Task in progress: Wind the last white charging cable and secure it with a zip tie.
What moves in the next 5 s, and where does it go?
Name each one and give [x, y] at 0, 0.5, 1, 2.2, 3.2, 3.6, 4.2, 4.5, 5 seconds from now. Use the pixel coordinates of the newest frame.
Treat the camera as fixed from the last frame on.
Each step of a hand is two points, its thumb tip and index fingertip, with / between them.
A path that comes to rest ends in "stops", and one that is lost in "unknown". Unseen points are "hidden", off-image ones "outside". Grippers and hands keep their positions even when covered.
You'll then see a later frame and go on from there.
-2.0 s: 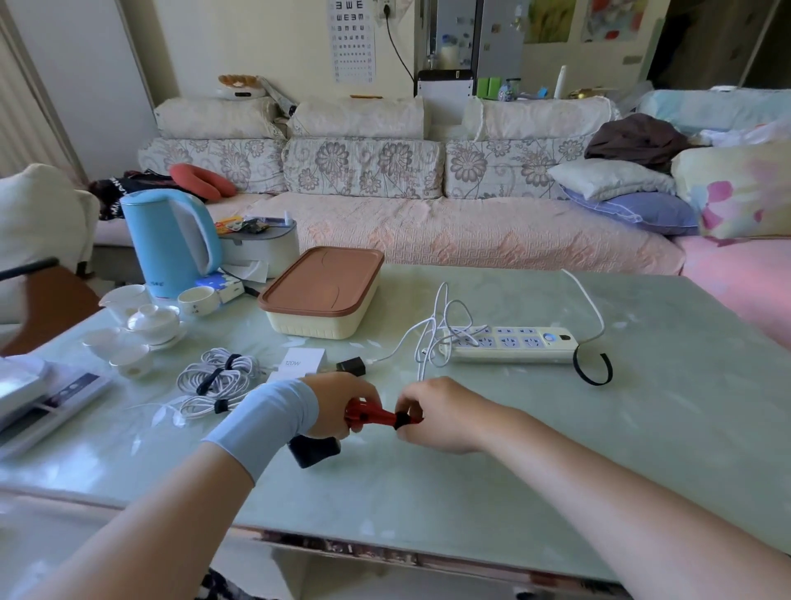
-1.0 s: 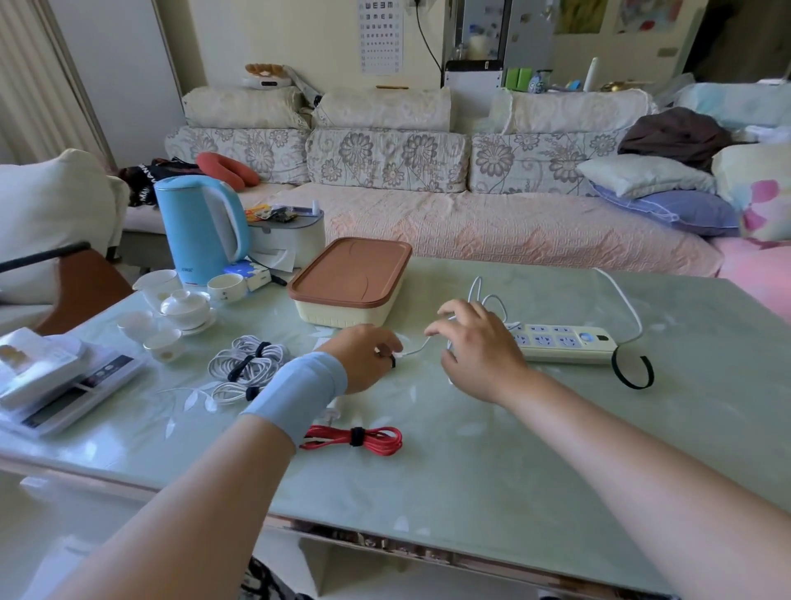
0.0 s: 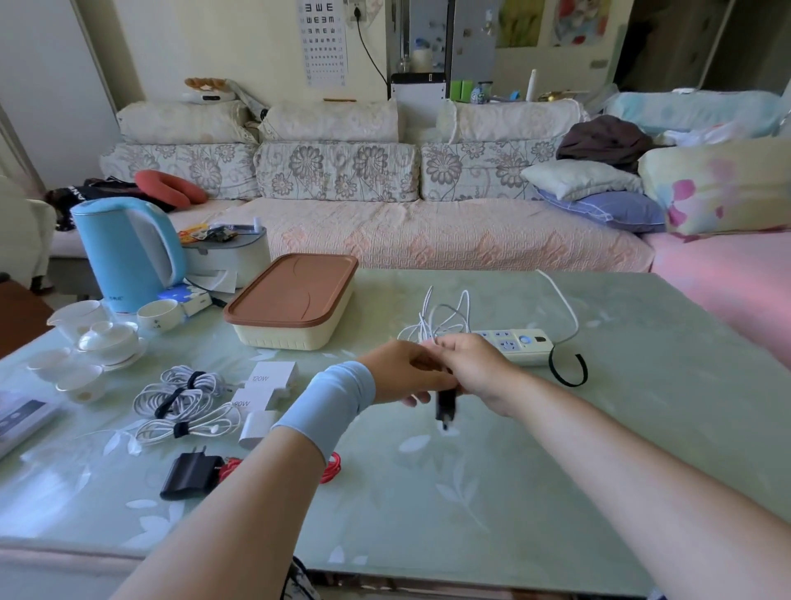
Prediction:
white charging cable with black plug: [439, 328] [453, 338] [441, 338] [446, 394] [439, 362] [453, 366] [467, 413] [467, 389] [469, 389]
left hand: [449, 382]/[446, 382] [467, 342]/[466, 347] [441, 349]/[446, 352] [429, 336]/[460, 332] [374, 289]/[358, 299] [385, 306]/[377, 303] [462, 317]/[437, 332] [391, 263]/[372, 293] [337, 277]/[335, 307]
right hand: [424, 348]/[418, 366] [478, 405]/[447, 417] [473, 371]/[465, 351] [456, 353]/[474, 378] [466, 340]/[472, 358] [461, 336]/[487, 365] [444, 356]/[467, 380] [458, 377]/[475, 392] [459, 359]/[467, 383]

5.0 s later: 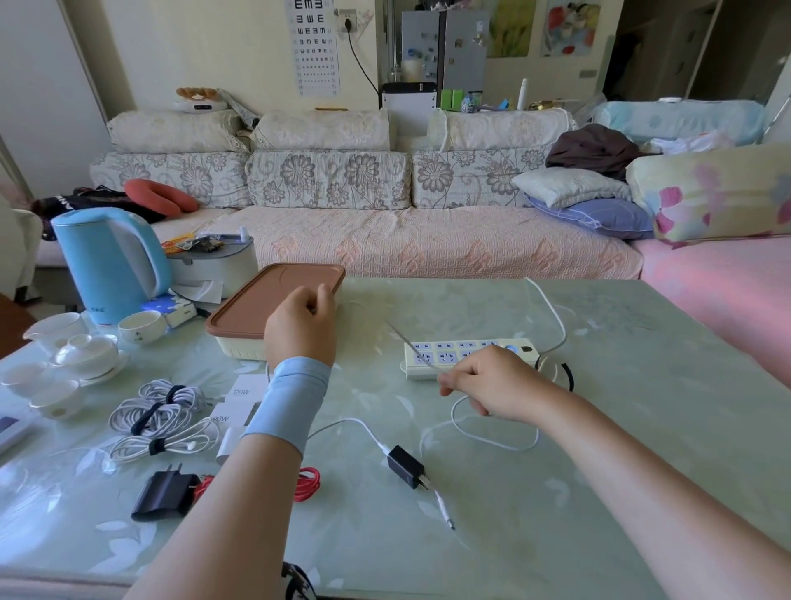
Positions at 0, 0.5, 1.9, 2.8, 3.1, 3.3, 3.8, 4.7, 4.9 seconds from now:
white charging cable with black plug: [451, 402] [453, 409] [421, 407] [369, 410] [345, 410] [355, 415] [322, 412] [314, 445] [315, 423]
left hand: [315, 290]/[312, 320] [440, 343]/[423, 371] [372, 344]/[400, 352] [302, 308]/[314, 328] [275, 351]/[285, 340] [352, 330]/[383, 316] [284, 301]/[255, 325] [310, 287]/[273, 325] [239, 274]/[227, 314]
right hand: [439, 372]/[447, 397] [439, 348]/[446, 379] [443, 351]/[431, 349] [413, 413]/[436, 476] [412, 370]/[436, 396] [387, 345]/[396, 375] [402, 408]/[411, 419] [401, 369]/[414, 389] [397, 346]/[407, 374]

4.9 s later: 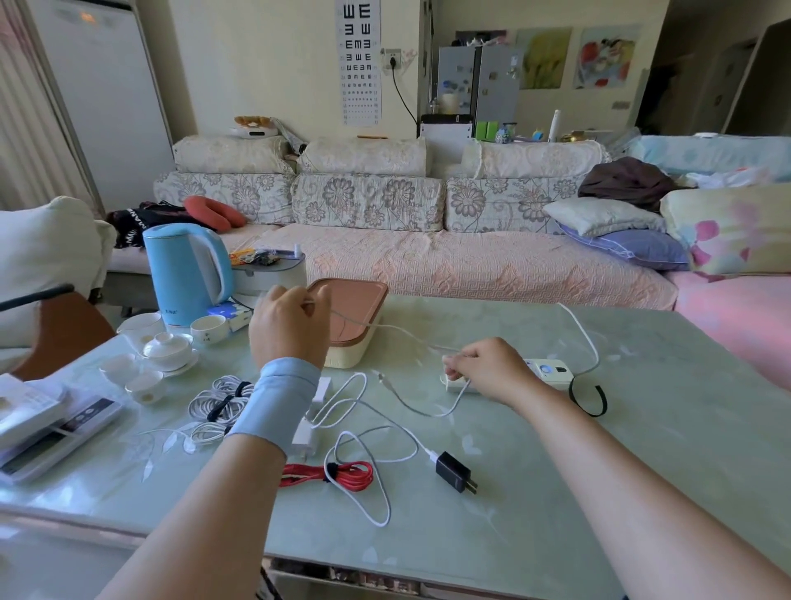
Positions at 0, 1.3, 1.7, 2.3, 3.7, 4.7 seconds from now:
white charging cable with black plug: [377, 418] [373, 451] [382, 477] [398, 425] [458, 368] [456, 383]
left hand: [322, 287]/[310, 319] [363, 383]/[390, 358] [405, 419]/[416, 384] [435, 354]/[426, 372] [416, 298]/[423, 297] [415, 322]/[421, 321]
right hand: [447, 357]/[456, 382] [448, 429]/[446, 446] [444, 449]/[436, 437] [518, 354]/[511, 342] [463, 332]/[460, 349] [436, 404]/[446, 421]

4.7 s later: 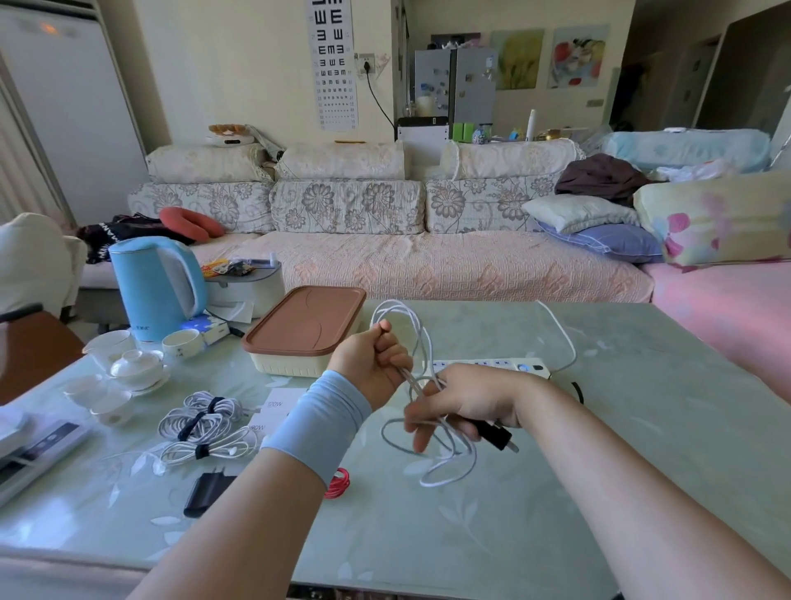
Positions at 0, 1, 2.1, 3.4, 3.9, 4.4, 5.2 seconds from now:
white charging cable with black plug: [425, 390] [456, 342] [449, 348] [451, 352] [447, 363] [431, 373] [405, 417]
left hand: [385, 329]/[388, 328] [330, 342]/[331, 322] [378, 361]/[387, 348] [430, 406]/[434, 378] [397, 340]/[401, 351] [374, 334]/[377, 333] [419, 387]/[431, 365]
right hand: [404, 412]/[416, 430] [480, 321]/[468, 329] [467, 315]/[457, 324] [451, 326]/[443, 336] [442, 334]/[439, 365] [393, 387]/[411, 409] [413, 377]/[433, 390]

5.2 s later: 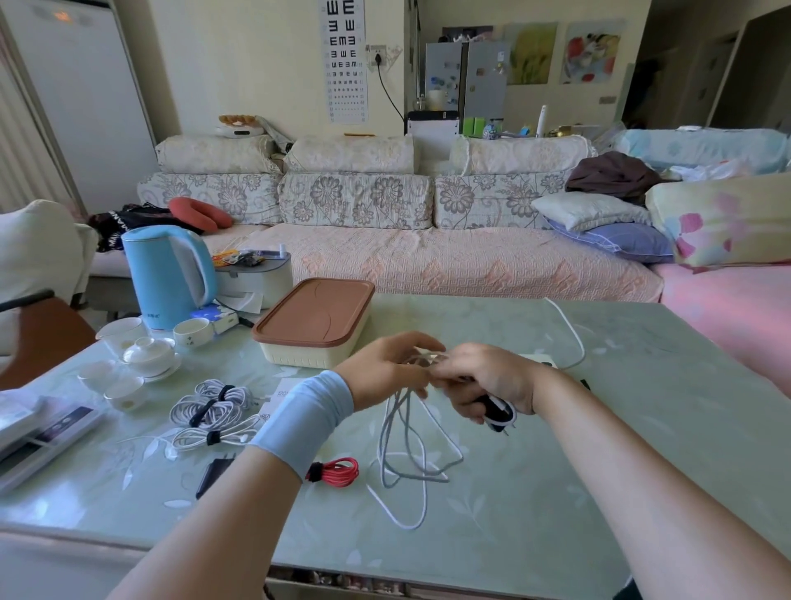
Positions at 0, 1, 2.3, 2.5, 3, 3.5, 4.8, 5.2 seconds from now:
white charging cable with black plug: [418, 408] [410, 371] [430, 339] [429, 332] [416, 358] [403, 360] [418, 392] [426, 373]
left hand: [433, 379]/[444, 358] [359, 302]/[385, 329] [377, 308]/[390, 326] [376, 304]/[388, 326] [376, 287]/[394, 315] [343, 292]/[349, 331] [422, 424]/[420, 396] [433, 350]/[433, 373]
right hand: [427, 369]/[446, 382] [399, 352]/[406, 391] [430, 351]/[431, 373] [431, 332]/[440, 359] [397, 405]/[406, 414] [400, 396]/[392, 418] [425, 401]/[447, 408] [427, 372]/[439, 387]

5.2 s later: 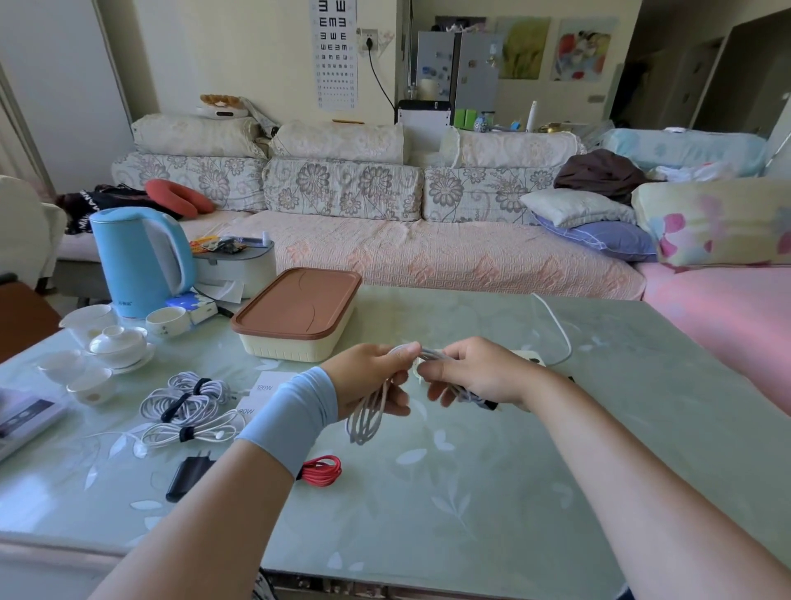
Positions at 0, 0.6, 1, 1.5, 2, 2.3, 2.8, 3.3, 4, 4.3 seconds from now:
white charging cable with black plug: [414, 369] [431, 354] [453, 368] [462, 379] [469, 384] [462, 379] [493, 377] [450, 363] [473, 376] [468, 390]
black cable tie strap: [572, 380] [572, 380] [572, 380] [572, 380] [572, 380] [572, 380] [572, 380] [564, 387] [513, 399] [535, 428]
left hand: [422, 346]/[421, 369] [447, 372]/[439, 381] [454, 324]/[462, 340] [486, 346]/[470, 345] [487, 351]/[485, 329] [491, 326]/[483, 322] [523, 380]/[525, 387] [475, 353]/[468, 363] [500, 383]/[484, 385] [496, 394]/[478, 398]
right hand: [415, 369]/[427, 384] [453, 354]/[462, 374] [446, 374]/[447, 389] [438, 409]/[436, 408] [447, 420]/[457, 419] [436, 416]/[449, 417] [463, 428]/[469, 418] [564, 397]/[537, 396] [486, 327]/[505, 369] [474, 337]/[490, 366]

